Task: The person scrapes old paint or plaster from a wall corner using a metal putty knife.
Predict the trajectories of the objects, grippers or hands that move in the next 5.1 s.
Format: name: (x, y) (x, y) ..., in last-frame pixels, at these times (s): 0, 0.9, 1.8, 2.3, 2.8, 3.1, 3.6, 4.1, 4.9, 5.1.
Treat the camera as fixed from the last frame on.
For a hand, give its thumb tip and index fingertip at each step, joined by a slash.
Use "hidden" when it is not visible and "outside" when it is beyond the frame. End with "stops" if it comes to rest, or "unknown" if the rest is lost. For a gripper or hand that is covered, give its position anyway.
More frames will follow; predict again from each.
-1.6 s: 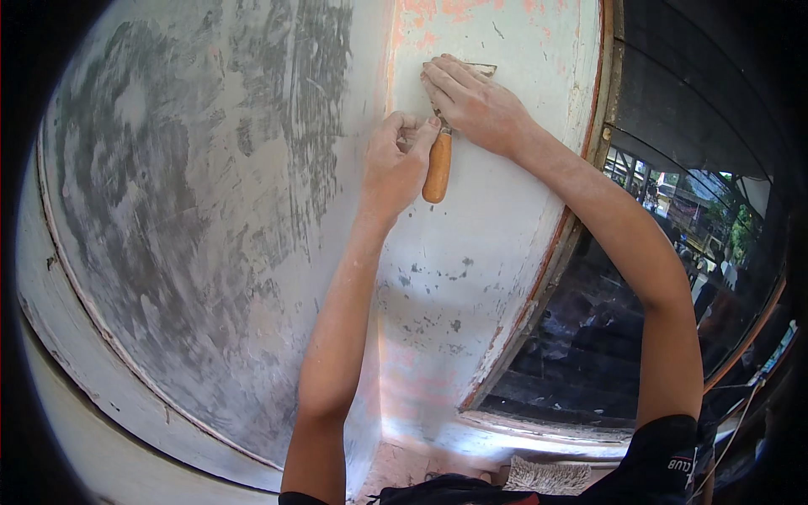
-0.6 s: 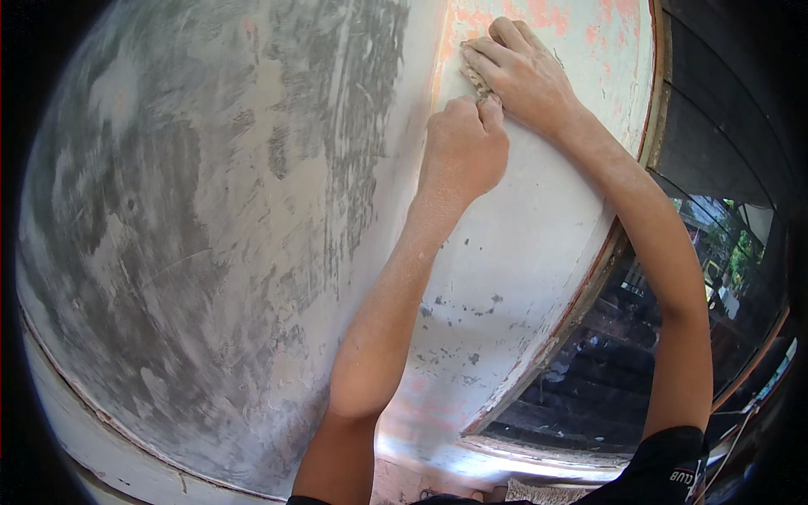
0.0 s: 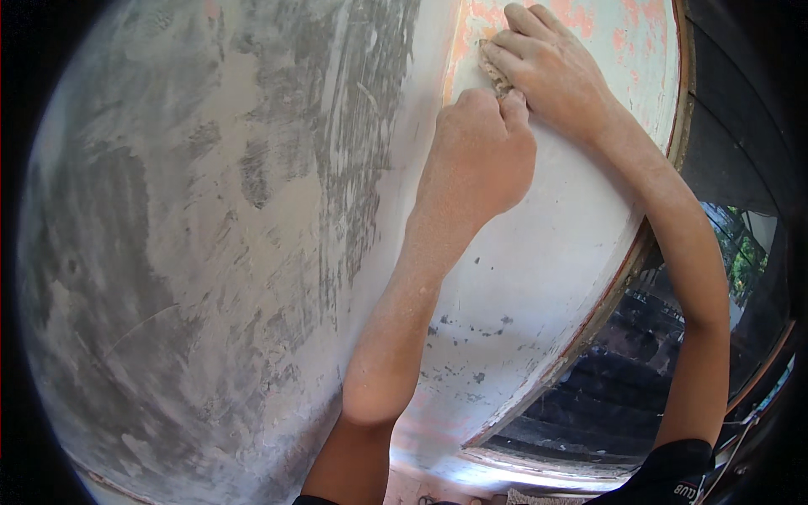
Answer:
metal putty knife with wooden handle: (504, 92) (504, 80) (503, 76) (498, 65) (503, 84) (502, 81) (501, 67) (510, 78) (499, 50) (500, 53)
left hand: (508, 96)/(493, 132) (509, 89)/(505, 116) (509, 90)/(504, 118) (504, 78)/(499, 110) (506, 95)/(500, 126) (506, 94)/(502, 120) (511, 82)/(505, 109) (514, 86)/(508, 108) (507, 69)/(503, 90) (511, 74)/(506, 93)
right hand: (501, 69)/(498, 53) (507, 70)/(497, 49) (504, 69)/(504, 54) (507, 63)/(489, 42) (511, 69)/(494, 47) (515, 72)/(497, 46) (512, 60)/(494, 36) (510, 63)/(517, 58) (504, 45)/(508, 42) (506, 46)/(508, 42)

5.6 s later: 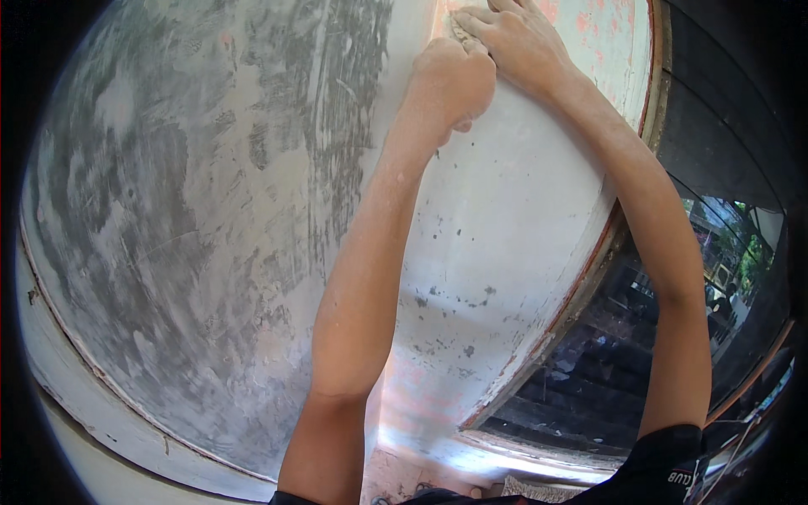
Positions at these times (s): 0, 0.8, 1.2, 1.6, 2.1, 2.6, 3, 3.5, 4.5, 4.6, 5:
metal putty knife with wooden handle: (471, 44) (468, 46) (463, 36) (460, 32) (457, 23) (457, 32) (468, 45) (458, 25) (468, 36) (470, 29) (460, 12)
left hand: (471, 67)/(469, 77) (469, 65)/(468, 81) (463, 63)/(467, 74) (462, 57)/(462, 70) (464, 56)/(463, 70) (457, 54)/(451, 79) (465, 59)/(459, 82) (455, 61)/(456, 73) (468, 51)/(458, 72) (478, 34)/(470, 62) (462, 37)/(461, 58)
right hand: (474, 37)/(481, 35) (475, 38)/(473, 33) (470, 34)/(470, 29) (469, 35)/(469, 28) (469, 33)/(473, 26) (467, 34)/(469, 26) (469, 37)/(469, 29) (469, 26)/(470, 21) (473, 29)/(477, 24) (473, 19)/(475, 12) (465, 15)/(472, 11)

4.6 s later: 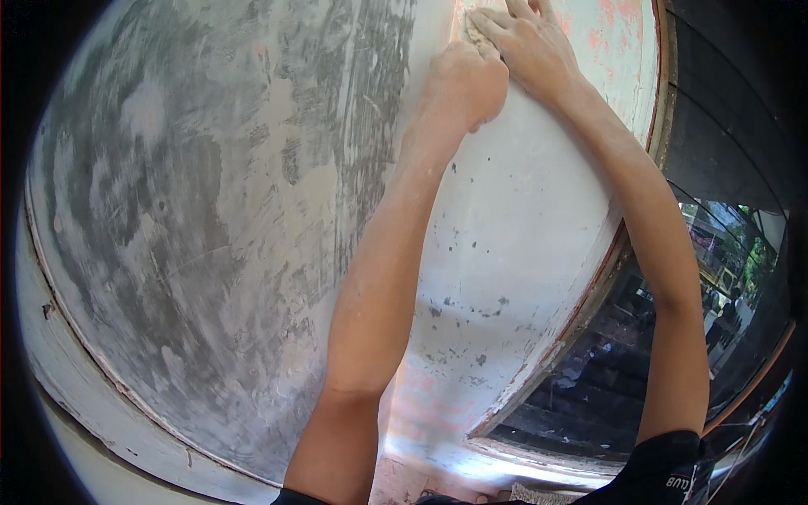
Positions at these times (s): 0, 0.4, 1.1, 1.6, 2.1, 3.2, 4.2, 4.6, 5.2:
metal putty knife with wooden handle: (481, 42) (471, 25) (471, 19) (476, 24) (478, 23) (471, 49) (461, 32) (458, 32) (464, 30)
left hand: (490, 48)/(481, 75) (474, 51)/(471, 71) (472, 44)/(470, 66) (473, 42)/(474, 65) (477, 41)/(476, 64) (482, 57)/(481, 84) (461, 44)/(463, 77) (462, 45)/(458, 73) (463, 65)/(468, 69)
right hand: (484, 32)/(485, 25) (475, 28)/(482, 24) (483, 27)/(489, 24) (473, 15)/(477, 11) (479, 21)/(487, 19) (473, 42)/(471, 31) (468, 28)/(472, 20) stops

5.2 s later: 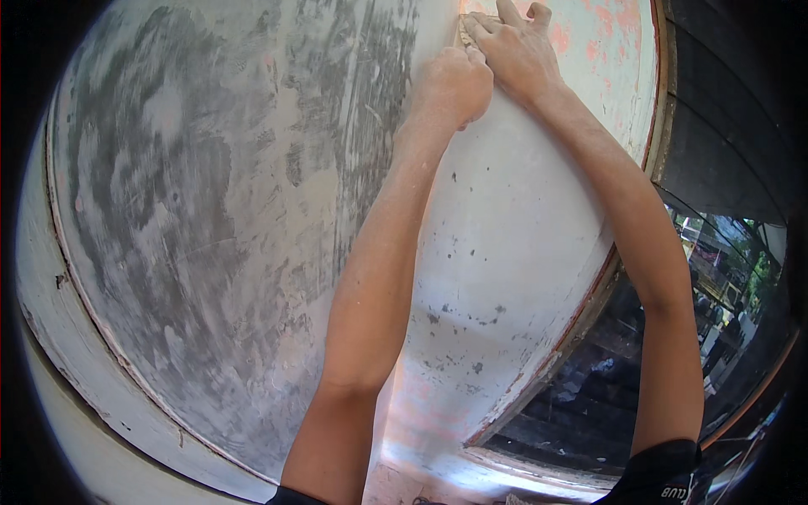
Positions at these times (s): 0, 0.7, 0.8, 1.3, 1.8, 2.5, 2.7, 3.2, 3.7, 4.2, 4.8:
metal putty knife with wooden handle: (468, 44) (465, 45) (467, 37) (467, 36) (467, 41) (468, 36) (465, 25) (467, 13) (467, 25) (498, 116) (470, 389)
left hand: (466, 78)/(471, 82) (459, 68)/(459, 68) (463, 63)/(459, 63) (465, 59)/(460, 62) (459, 71)/(460, 74) (462, 69)/(460, 79) (464, 57)/(459, 68) (464, 60)/(466, 64) (471, 34)/(463, 60) (497, 125)/(494, 157) (422, 395)/(417, 388)
right hand: (473, 44)/(477, 35) (481, 43)/(474, 27) (480, 39)/(471, 21) (473, 34)/(475, 26) (476, 39)/(478, 33) (479, 32)/(481, 27) (475, 28)/(479, 25) (475, 17)/(482, 15) (475, 24)/(478, 20) (495, 105)/(483, 61) (458, 378)/(447, 363)

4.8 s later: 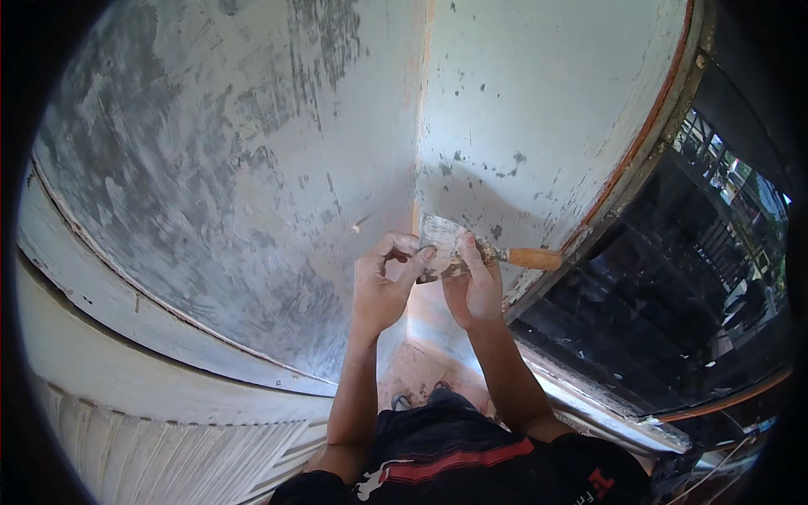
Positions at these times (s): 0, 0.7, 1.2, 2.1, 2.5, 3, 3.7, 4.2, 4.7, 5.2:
metal putty knife with wooden handle: (485, 254) (496, 285) (492, 277) (466, 157) (471, 159) (455, 161) (455, 165) (455, 158) (459, 165) (452, 158)
left hand: (428, 255)/(424, 248) (437, 244)/(441, 249) (438, 225)/(442, 228) (453, 202)/(442, 147) (460, 199)/(445, 147) (444, 199)/(436, 145) (444, 204)/(435, 151) (454, 200)/(434, 150) (458, 211)/(439, 159) (445, 215)/(433, 166)
right hand: (471, 239)/(460, 220) (474, 269)/(464, 280) (476, 257)/(477, 273) (448, 136)/(453, 147) (456, 135)/(457, 148) (441, 140)/(444, 152) (437, 146)/(446, 156) (437, 138)/(445, 151) (434, 150)/(450, 159) (434, 143)/(444, 157)

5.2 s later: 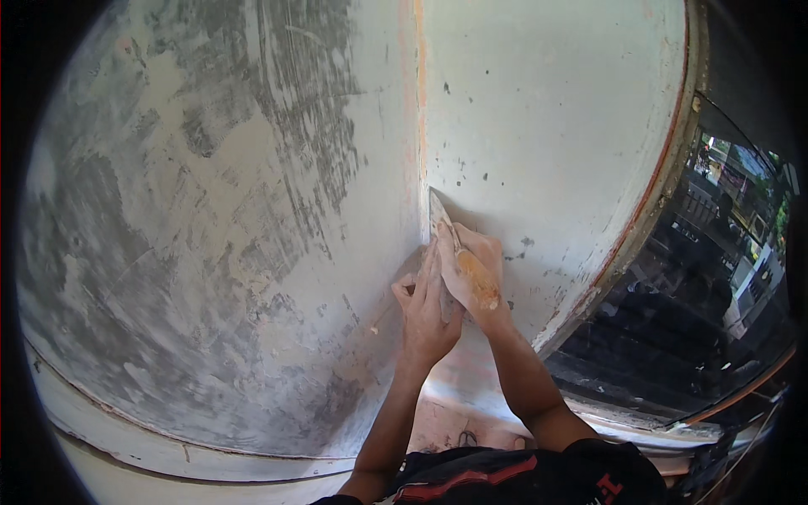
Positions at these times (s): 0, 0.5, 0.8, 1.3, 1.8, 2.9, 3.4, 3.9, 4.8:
metal putty knife with wooden handle: (457, 245) (522, 264) (530, 278) (511, 254) (509, 252) (510, 238) (501, 257) (507, 322) (461, 235)
left hand: (456, 299)/(440, 255) (473, 302)/(458, 256) (486, 274)/(486, 239) (468, 244)/(466, 215) (477, 247)/(478, 217) (489, 233)/(472, 200) (486, 253)/(475, 216) (481, 297)/(512, 282) (444, 187)/(468, 197)
right hand: (439, 235)/(450, 245) (507, 237)/(499, 248) (515, 243)/(503, 252) (500, 222)/(500, 229) (552, 266)/(534, 275) (584, 288)/(535, 265) (567, 312)/(522, 288) (506, 345)/(498, 331) (465, 207)/(460, 232)

